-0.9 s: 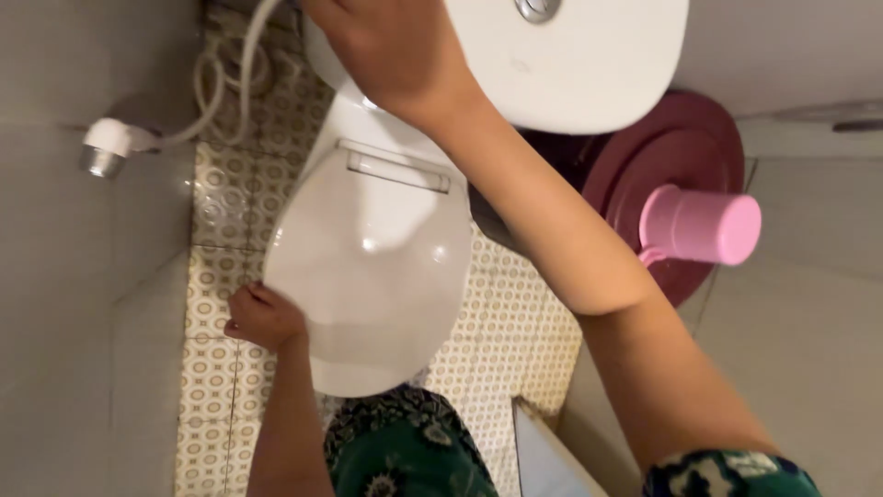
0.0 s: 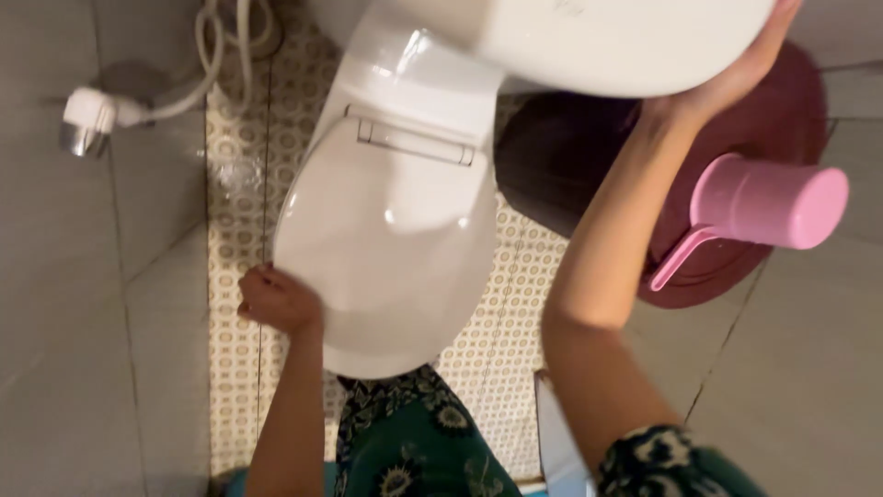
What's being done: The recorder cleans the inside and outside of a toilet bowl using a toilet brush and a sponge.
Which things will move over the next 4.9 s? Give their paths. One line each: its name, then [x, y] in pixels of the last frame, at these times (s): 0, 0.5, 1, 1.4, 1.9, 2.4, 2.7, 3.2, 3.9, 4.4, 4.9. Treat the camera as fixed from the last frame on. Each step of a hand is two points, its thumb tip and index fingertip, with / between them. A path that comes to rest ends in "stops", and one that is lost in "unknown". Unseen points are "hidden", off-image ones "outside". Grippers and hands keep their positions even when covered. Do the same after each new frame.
dark teal scouring sponge: hidden [524, 80] [391, 64] [413, 93] [426, 112] [512, 246] [421, 305] [366, 122] [236, 384] outside outside
left hand: [264, 268]/[271, 271] [269, 260]/[272, 260] [271, 255]/[273, 256] [266, 268]/[268, 269] [262, 260]/[265, 261] [311, 301]/[297, 300] [319, 368]/[321, 362] [328, 387]/[334, 379] [297, 419]/[302, 409] outside outside
right hand: [752, 15]/outside [551, 45]/[531, 32] [391, 113]/[366, 64] unknown

